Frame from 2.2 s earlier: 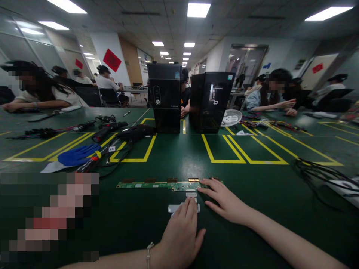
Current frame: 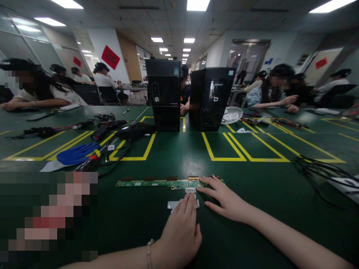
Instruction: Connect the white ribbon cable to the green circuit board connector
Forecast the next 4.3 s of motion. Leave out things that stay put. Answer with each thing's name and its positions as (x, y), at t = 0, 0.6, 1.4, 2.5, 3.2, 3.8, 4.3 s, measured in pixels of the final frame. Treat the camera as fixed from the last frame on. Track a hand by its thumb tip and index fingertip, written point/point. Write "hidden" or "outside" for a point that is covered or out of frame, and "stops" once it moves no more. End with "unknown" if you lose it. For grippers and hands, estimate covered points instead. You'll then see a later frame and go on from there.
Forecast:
left hand: (199, 225)/(197, 201) (201, 225)/(196, 200) (201, 226)/(196, 200) (203, 225)/(196, 200) (207, 226)/(196, 199) (205, 225)/(198, 199) (210, 231)/(196, 201)

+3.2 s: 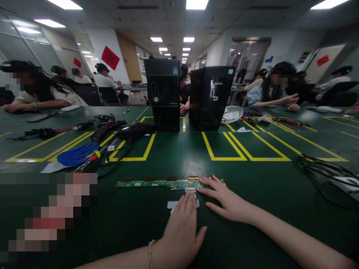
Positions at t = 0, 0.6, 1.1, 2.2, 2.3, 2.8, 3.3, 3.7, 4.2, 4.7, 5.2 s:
long green circuit board: (171, 183) (171, 183) (171, 183) (171, 183) (171, 183) (171, 183) (171, 183) (171, 183) (171, 183) (172, 183) (182, 186)
white ribbon cable: (172, 205) (171, 205) (172, 207) (176, 220) (176, 220) (176, 220) (176, 220) (176, 220) (176, 220) (176, 220) (188, 223)
left hand: (207, 227)/(196, 199) (206, 225)/(199, 199) (211, 232)/(196, 201) (155, 171)/(154, 166) (148, 170)/(148, 167) (144, 172)/(143, 168) (141, 171)/(138, 169) stops
right hand: (207, 204)/(197, 189) (208, 203)/(198, 189) (208, 204)/(198, 189) (208, 204)/(198, 189) (210, 203)/(199, 189) (214, 195)/(203, 185) (212, 195)/(203, 183) (212, 196)/(203, 183) (214, 195)/(201, 185) (214, 196)/(201, 190) (227, 209)/(214, 197)

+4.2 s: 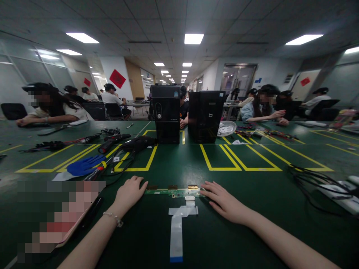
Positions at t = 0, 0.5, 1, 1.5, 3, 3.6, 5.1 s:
long green circuit board: (172, 192) (173, 192) (182, 194) (186, 196) (194, 196) (195, 196) (209, 199)
white ribbon cable: (177, 225) (177, 225) (188, 229) (193, 232) (201, 231) (202, 233) (217, 236)
right hand: (211, 202)/(200, 192) (212, 203)/(200, 197) (224, 215)/(212, 204) (217, 207)/(209, 205) (212, 215)/(205, 206) (211, 217)/(201, 205) (221, 219)/(212, 206)

